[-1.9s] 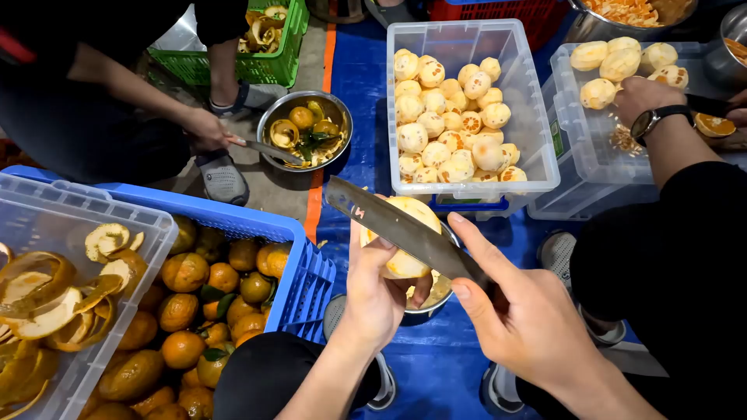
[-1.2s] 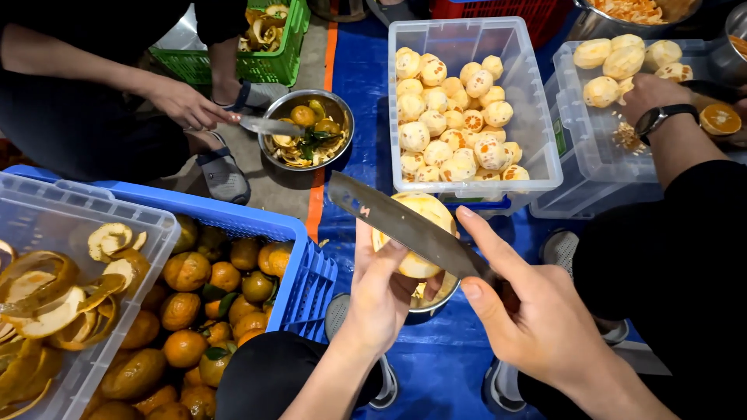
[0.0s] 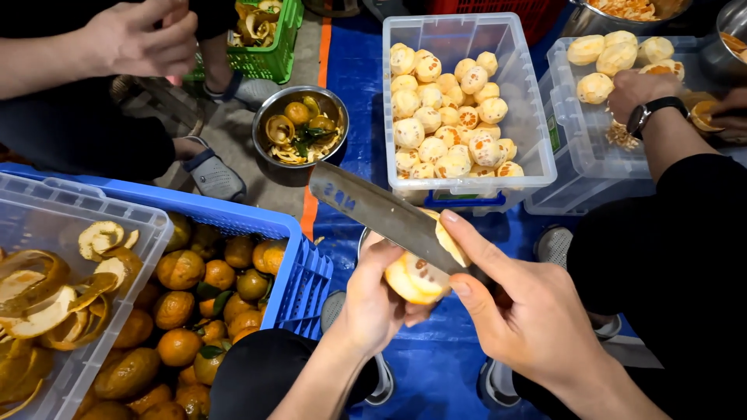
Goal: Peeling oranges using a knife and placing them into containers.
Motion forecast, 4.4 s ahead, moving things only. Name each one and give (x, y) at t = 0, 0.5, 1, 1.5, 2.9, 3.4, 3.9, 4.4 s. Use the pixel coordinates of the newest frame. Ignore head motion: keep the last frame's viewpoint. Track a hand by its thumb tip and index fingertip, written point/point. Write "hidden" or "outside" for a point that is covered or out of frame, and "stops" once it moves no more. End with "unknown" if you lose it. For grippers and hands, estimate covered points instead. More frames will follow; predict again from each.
cleaver knife with red handle: (423, 237) (510, 220) (474, 217) (471, 216) (450, 226) (446, 227) (427, 235) (433, 233)
peeled orange with white pith: (420, 262) (409, 249) (404, 232) (410, 234) (413, 222) (418, 238) (414, 253) (420, 258)
left hand: (403, 236)/(438, 241) (382, 226)/(436, 248) (375, 212)/(420, 213) (419, 253)/(409, 216) (392, 227)/(400, 178) (401, 229)/(419, 194) (389, 223)/(429, 239) (389, 210)/(439, 226)
right hand: (462, 281)/(453, 218) (531, 198)/(538, 294) (489, 220)/(484, 259) (489, 219)/(493, 272) (481, 267)/(477, 199) (476, 270)/(472, 200) (469, 280)/(461, 209) (471, 269)/(451, 216)

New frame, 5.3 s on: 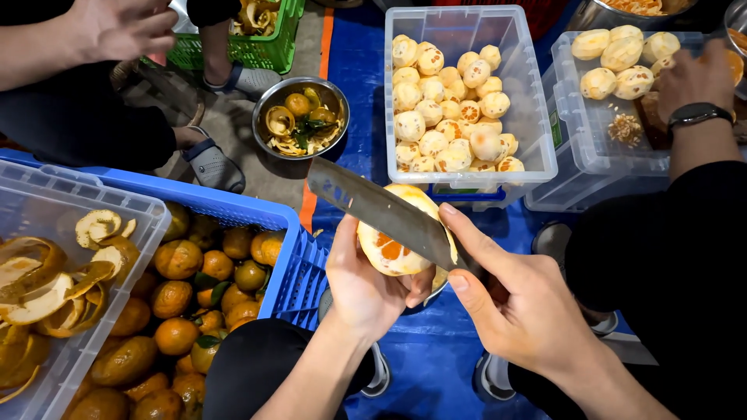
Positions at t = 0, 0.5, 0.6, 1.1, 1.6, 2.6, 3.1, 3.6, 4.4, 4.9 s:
cleaver knife with red handle: (420, 233) (412, 243) (412, 245) (437, 196) (432, 205) (454, 188) (426, 221) (428, 222) (433, 230) (460, 194)
peeled orange with white pith: (400, 231) (395, 244) (404, 252) (415, 232) (408, 216) (404, 227) (397, 218) (416, 235) (415, 271) (381, 223)
left hand: (362, 203)/(431, 242) (364, 200)/(424, 242) (380, 205)/(440, 258) (377, 213)/(419, 213) (421, 231)/(401, 202) (406, 227)/(394, 209) (404, 217)/(385, 200) (426, 245)/(414, 213) (407, 272)/(431, 242) (377, 217)/(401, 211)
right hand: (457, 278)/(451, 211) (463, 285)/(449, 218) (465, 291)/(451, 220) (482, 250)/(457, 199) (465, 254)/(457, 199) (485, 234)/(481, 177) (456, 265)/(458, 192) (460, 268)/(461, 196) (474, 272)/(459, 211) (478, 219)/(463, 210)

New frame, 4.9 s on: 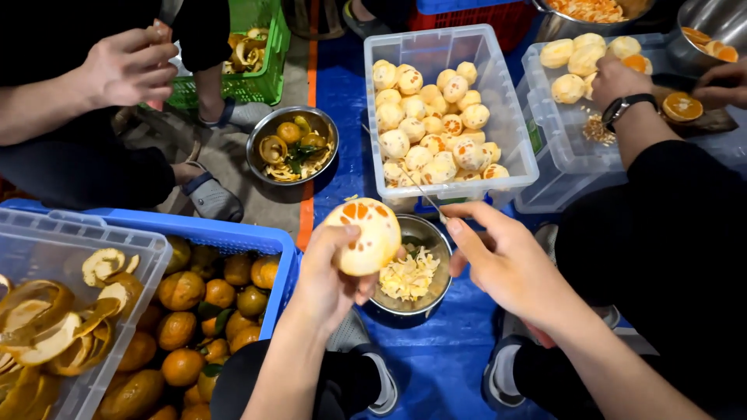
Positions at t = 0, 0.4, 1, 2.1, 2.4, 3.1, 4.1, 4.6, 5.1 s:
cleaver knife with red handle: (432, 204) (466, 207) (473, 222) (461, 225) (460, 216) (475, 175) (414, 207) (406, 207) (421, 197)
peeled orange with white pith: (362, 237) (355, 207) (339, 245) (361, 238) (372, 217) (386, 172) (399, 193) (400, 204) (421, 235)
left hand: (356, 231)/(380, 224) (371, 213)/(357, 197) (354, 256)/(335, 237) (380, 254)/(358, 205) (387, 225)/(370, 206) (391, 174)/(381, 157) (390, 201)/(411, 191) (396, 210)/(413, 200) (434, 244)/(445, 212)
right hand: (449, 225)/(437, 219) (458, 227)/(486, 172) (501, 253)/(482, 217) (502, 257)/(471, 217) (499, 255)/(470, 201) (488, 210)/(493, 139) (450, 244)/(451, 183) (449, 251)/(451, 189) (466, 249)/(453, 190)

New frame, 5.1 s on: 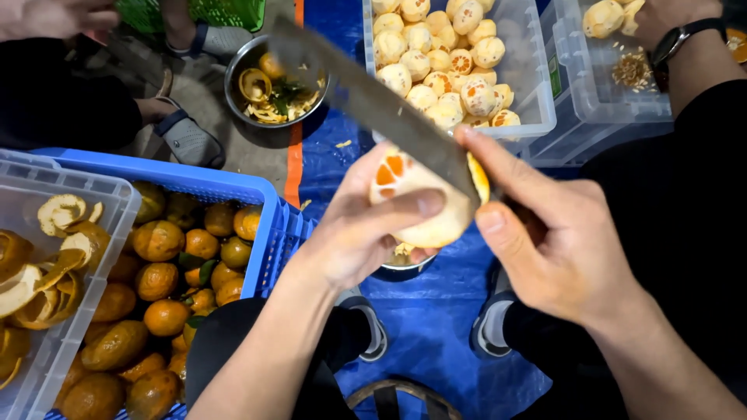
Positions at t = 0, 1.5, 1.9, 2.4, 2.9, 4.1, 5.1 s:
cleaver knife with red handle: (426, 145) (436, 123) (433, 121) (419, 146) (414, 161) (407, 170) (425, 151)
peeled orange with white pith: (423, 196) (387, 139) (383, 132) (380, 139) (393, 152) (392, 179) (403, 151)
left hand: (441, 208)/(455, 165) (401, 140)/(382, 119) (392, 131)/(380, 109) (364, 120)/(402, 145) (389, 150)/(403, 151) (417, 197)/(444, 166) (382, 148)/(411, 125)
right hand: (482, 216)/(469, 135) (473, 178)/(468, 124) (473, 178)/(469, 122) (464, 205)/(466, 124) (453, 214)/(466, 128) (475, 235)/(470, 144) (485, 216)/(481, 132)

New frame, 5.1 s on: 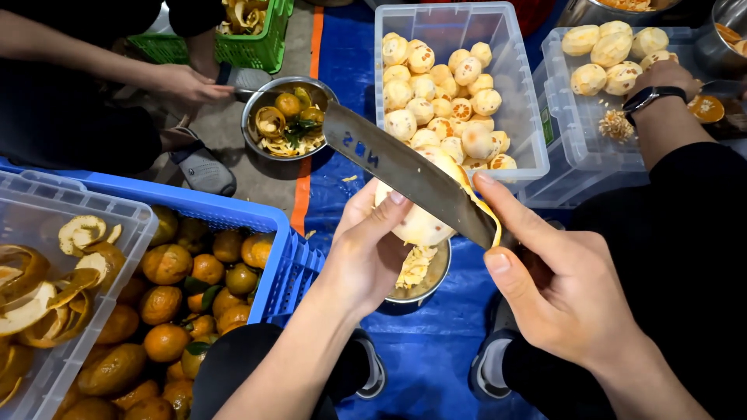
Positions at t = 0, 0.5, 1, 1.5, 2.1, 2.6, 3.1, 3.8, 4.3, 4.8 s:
cleaver knife with red handle: (441, 196) (472, 177) (479, 169) (436, 207) (429, 212) (448, 200) (440, 193) (430, 215) (435, 212) (453, 192)
peeled orange with white pith: (423, 196) (428, 208) (416, 190) (422, 191) (422, 209) (430, 220) (422, 199) (425, 222) (444, 251) (385, 182)
left hand: (406, 193)/(429, 174) (425, 209)/(442, 171) (419, 202)/(409, 147) (424, 210)/(423, 175) (429, 228)/(419, 169) (448, 240)/(445, 199) (424, 202)/(428, 172) (426, 237)/(424, 217) (460, 275)/(469, 235) (344, 168)/(396, 155)
right hand: (493, 254)/(488, 183) (517, 242)/(501, 176) (524, 223)/(497, 160) (483, 259)/(485, 185) (492, 269)/(487, 197) (502, 251)/(484, 190) (491, 248)/(481, 186) (494, 268)/(483, 198) (502, 261)/(479, 205) (487, 224)/(469, 178)

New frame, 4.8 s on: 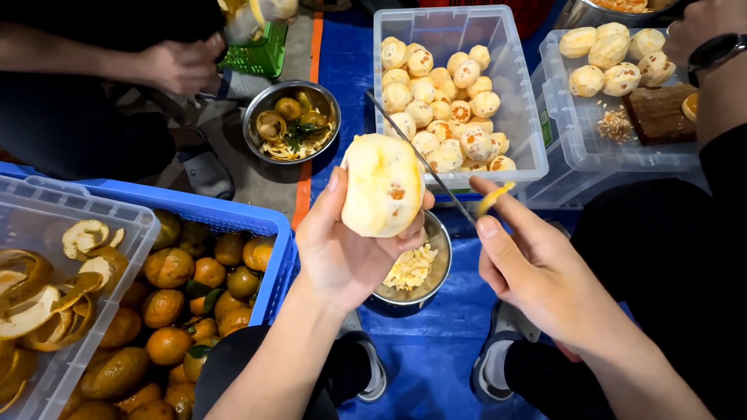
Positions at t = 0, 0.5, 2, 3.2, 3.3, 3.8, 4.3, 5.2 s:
cleaver knife with red handle: (449, 195) (474, 229) (492, 159) (508, 199) (508, 198) (512, 214) (505, 200) (431, 215)
peeled orange with white pith: (382, 186) (392, 199) (438, 210) (449, 221) (450, 223) (459, 215) (456, 201) (416, 204)
left hand: (341, 172)/(393, 159) (361, 199)/(413, 173) (462, 241)/(432, 176) (455, 244)/(419, 189) (460, 239)/(423, 188) (436, 226)/(428, 178) (464, 257)/(431, 159) (407, 223)/(420, 183)
right hand: (483, 226)/(465, 181) (487, 213)/(510, 308) (521, 223)/(504, 162) (515, 198)/(523, 279) (505, 219)/(516, 268) (498, 217)/(520, 251) (504, 205)/(475, 243) (469, 263)/(481, 187)

